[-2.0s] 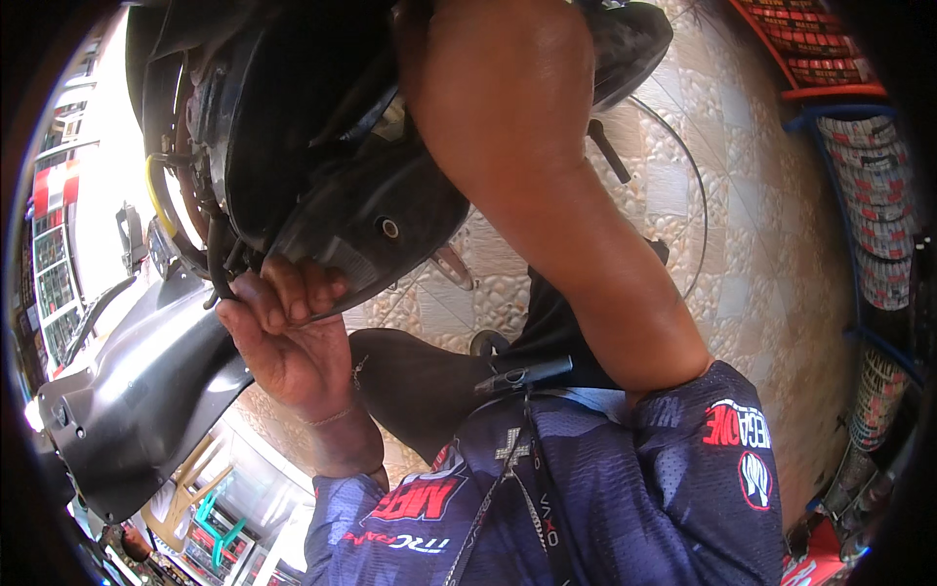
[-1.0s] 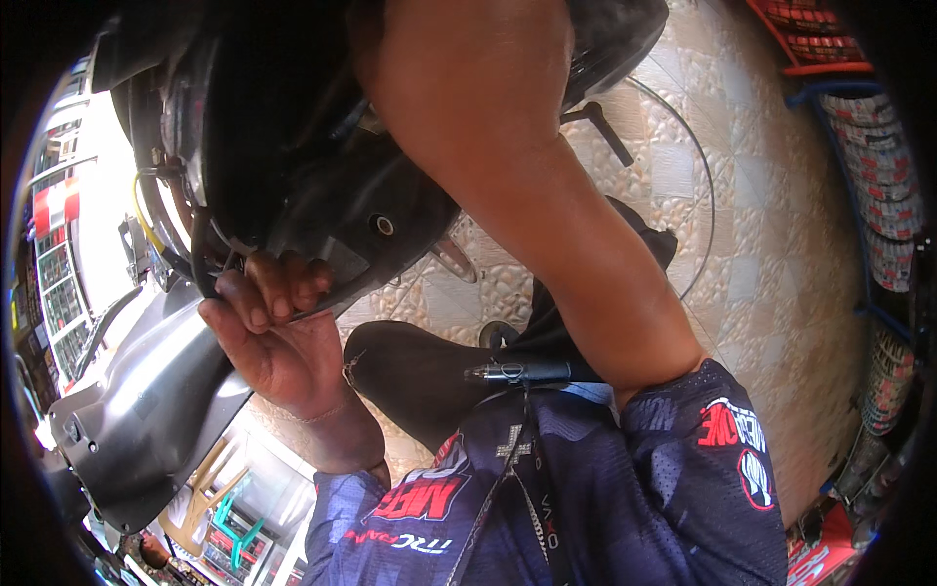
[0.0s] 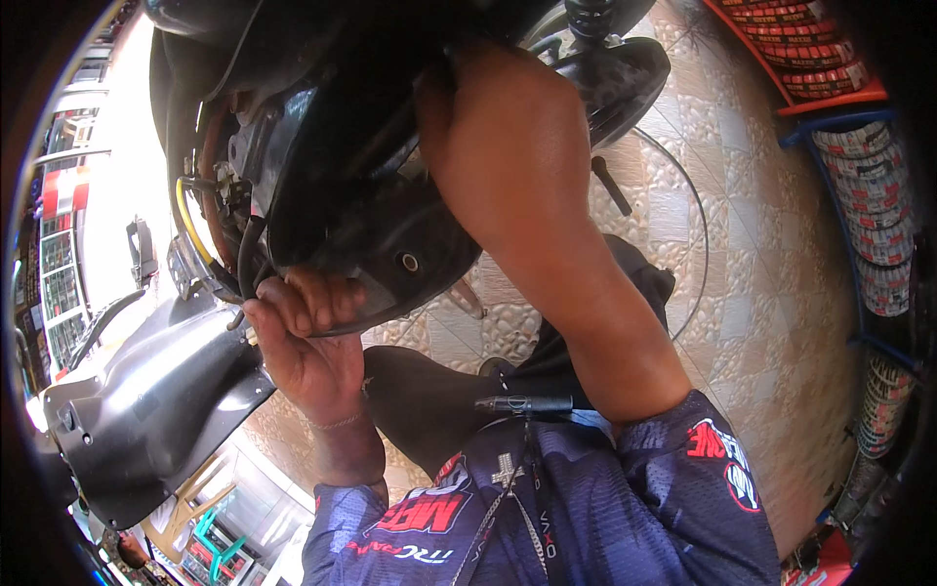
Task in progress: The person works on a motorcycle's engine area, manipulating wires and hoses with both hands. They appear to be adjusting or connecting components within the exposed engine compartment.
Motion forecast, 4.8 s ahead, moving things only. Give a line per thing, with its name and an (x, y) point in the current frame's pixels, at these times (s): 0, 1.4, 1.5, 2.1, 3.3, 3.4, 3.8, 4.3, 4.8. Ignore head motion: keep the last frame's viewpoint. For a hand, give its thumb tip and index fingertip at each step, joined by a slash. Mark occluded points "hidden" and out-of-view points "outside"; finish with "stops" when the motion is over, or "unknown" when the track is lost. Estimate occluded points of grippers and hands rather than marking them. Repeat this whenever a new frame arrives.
long black rubber hose: (329, 331) (341, 339) (340, 341) (278, 241) (257, 226) (264, 247) (248, 297) (228, 297) (220, 179)
left hand: (245, 305)/(292, 335) (256, 311)/(310, 333) (256, 311)/(310, 333) (312, 301)/(315, 268) (251, 315)/(207, 317) (251, 311)/(209, 313) (250, 306)/(209, 301) (228, 311)/(192, 295) (271, 302)/(225, 283)
right hand: (433, 87)/(453, 81) (420, 89)/(443, 58) (420, 103)/(445, 58) (280, 311)/(283, 259) (255, 305)/(246, 240) (263, 313)/(252, 236) (262, 324)/(225, 286) (239, 293)/(240, 283) (221, 242)/(235, 220)

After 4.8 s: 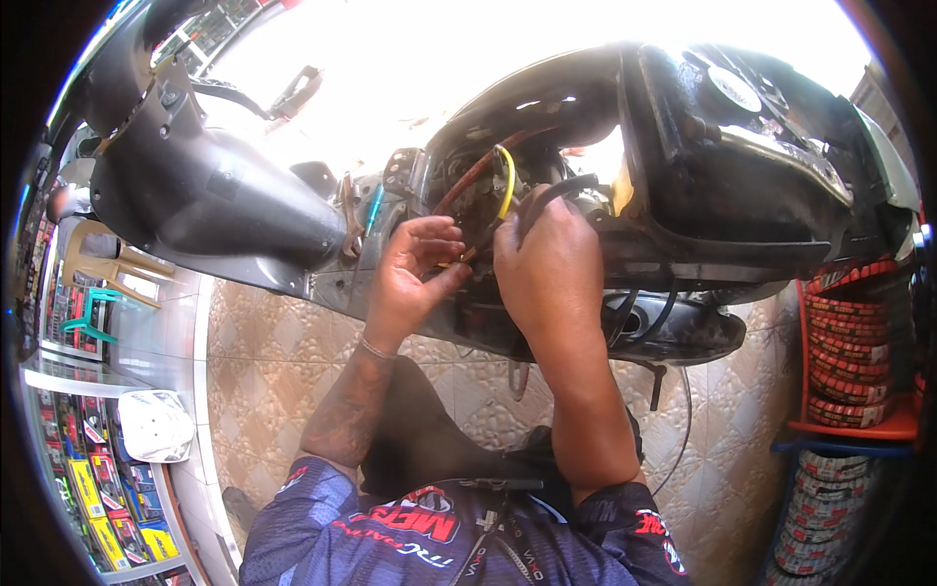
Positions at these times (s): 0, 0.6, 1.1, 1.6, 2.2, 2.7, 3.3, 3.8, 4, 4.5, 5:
long black rubber hose: (549, 195) (638, 230) (599, 231) (618, 307) (643, 341) (692, 359) (665, 252) (705, 209) (716, 206) (703, 198) (701, 205)
short grey hose with T-connector: hidden hidden hidden (507, 253) (523, 296) (511, 297) (511, 291) hidden hidden hidden hidden
left hand: (466, 268)/(448, 223) (478, 263)/(470, 241) (480, 263)/(470, 238) (488, 265)/(470, 231) (514, 303)/(524, 279) (518, 313)/(530, 299) (522, 312)/(526, 296) (522, 343)/(528, 322) (521, 338)/(527, 319) (504, 328)/(511, 318) (510, 321)/(513, 313)
right hand: (510, 217)/(525, 218) (558, 210)/(566, 207) (531, 219)/(541, 219) (530, 271)/(542, 261) (590, 334)/(589, 311) (580, 389)/(588, 362) (647, 147)/(646, 121) (630, 98)/(623, 82) (641, 111)/(635, 100) (644, 121)/(632, 109) (643, 126)/(629, 112)

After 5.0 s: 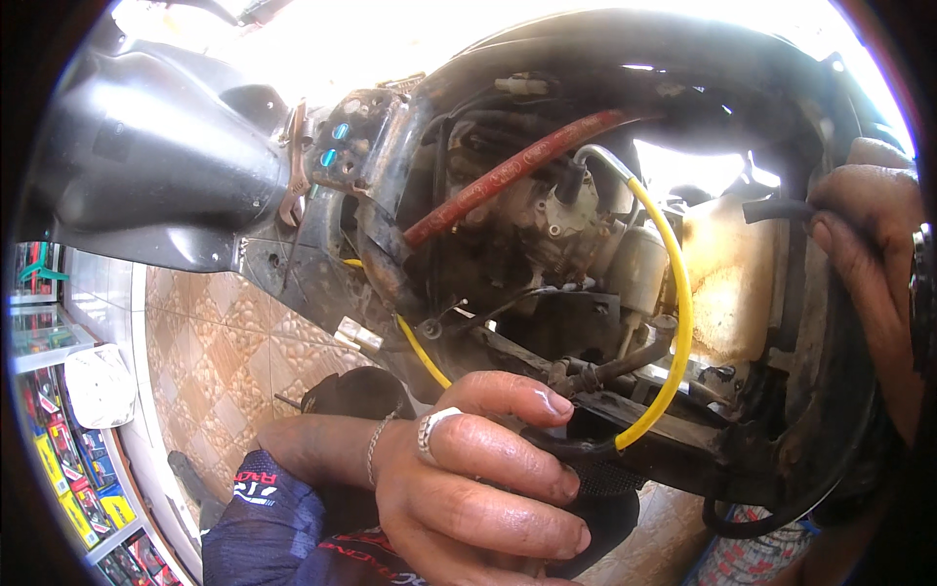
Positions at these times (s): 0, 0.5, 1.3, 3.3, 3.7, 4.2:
long black rubber hose: (849, 454) (847, 455) (846, 456) (842, 468) (838, 464) (805, 424)
left hand: (545, 579)/outside outside outside (584, 573)/outside (565, 562)/outside (552, 527)/(570, 546)

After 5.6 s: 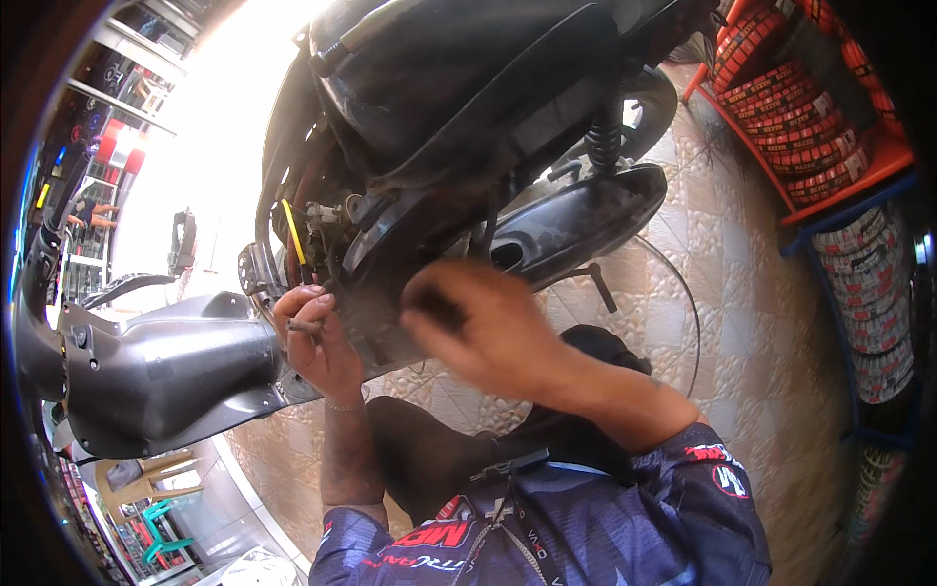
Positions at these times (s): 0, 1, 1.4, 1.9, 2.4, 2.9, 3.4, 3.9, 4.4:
long black rubber hose: (486, 234) (481, 234) (410, 262) (461, 265) (489, 336) (577, 255) (462, 386) (362, 425) (393, 453)
short grey hose with T-connector: (305, 322) (307, 323) (308, 321) (310, 318) (308, 321) (314, 324) (325, 333) (320, 348) (309, 360)
left hand: (330, 306)/(328, 300) (334, 303)/(331, 296) (332, 303)/(330, 294) (330, 303)/(333, 290) (333, 309)/(332, 297) (339, 310)/(336, 298) (347, 316)/(342, 304) (348, 333)/(337, 315) (335, 344)/(326, 323)
right hand: (418, 311)/(428, 274) (483, 185)/(495, 199) (505, 161)/(487, 184) (488, 201)/(480, 257) (601, 180)/(577, 242) (632, 387)/(568, 366) (514, 531)/(453, 527) (543, 512)/(489, 515) (572, 500)/(510, 510)

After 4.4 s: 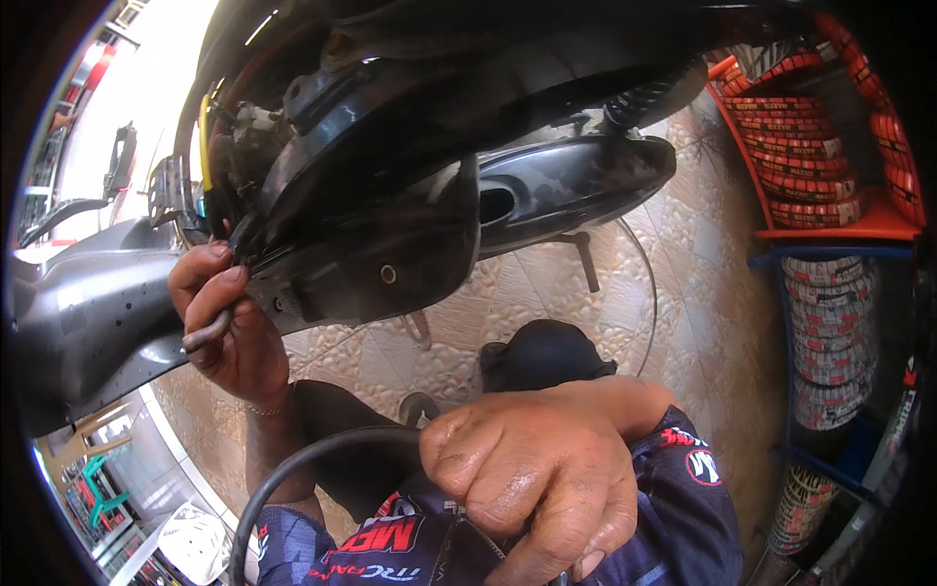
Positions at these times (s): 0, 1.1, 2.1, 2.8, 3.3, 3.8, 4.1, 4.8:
long black rubber hose: (322, 447) (345, 416) (592, 309) (599, 302) stops
short grey hose with T-connector: (209, 331) (219, 331) (193, 310) hidden hidden (281, 308) (312, 298) (266, 256)
left hand: (246, 308)/(235, 275) (251, 313)/(243, 280) (218, 287)/(206, 256) (252, 245)/(253, 206) (210, 292)/(216, 246) (308, 284)/(295, 255) (338, 296)/(331, 285) (367, 330)/(352, 329)
right hand: (594, 573)/(505, 577) (626, 505)/(537, 516) (599, 296)/(611, 292) (334, 420)/(301, 396) (203, 339)/(189, 276) (309, 331)/(295, 296) (361, 330)/(347, 299) (374, 332)/(361, 321)

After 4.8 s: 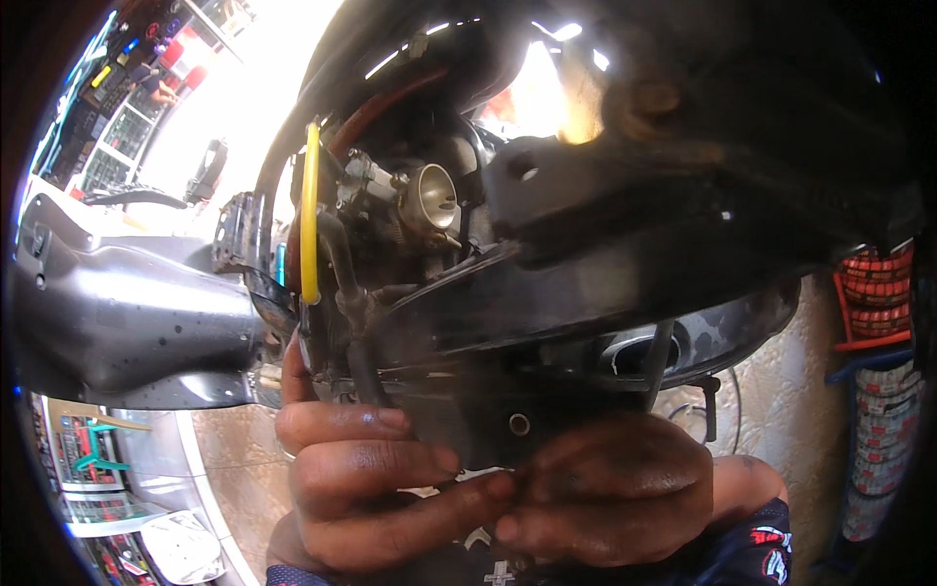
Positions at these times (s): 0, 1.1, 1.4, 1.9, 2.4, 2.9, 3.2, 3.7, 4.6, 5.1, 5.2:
short grey hose with T-connector: (369, 384) (398, 423) (402, 429) (398, 434) (399, 433) (394, 431) (391, 429) (368, 398) (437, 505) (428, 482) (417, 476)
left hand: (488, 496)/(484, 510) (455, 522)/(473, 529) (412, 530)/(439, 538) (440, 531)/(448, 536) (473, 517)/(474, 514) (474, 514)/(477, 506) (473, 519)/(474, 512) (503, 505)/(472, 525) (482, 481)/(458, 482) (463, 461)/(439, 457) (456, 452)/(427, 446)
right hand: (516, 522)/(509, 516) (592, 528)/(625, 491) (636, 417)/(707, 333) (655, 385)/(771, 279) (662, 395)/(766, 293) (698, 371)/(756, 303) (702, 349)/(754, 282) (672, 317)/(712, 262) (672, 326)/(709, 258) (581, 503)/(574, 475) (545, 487)/(532, 451)

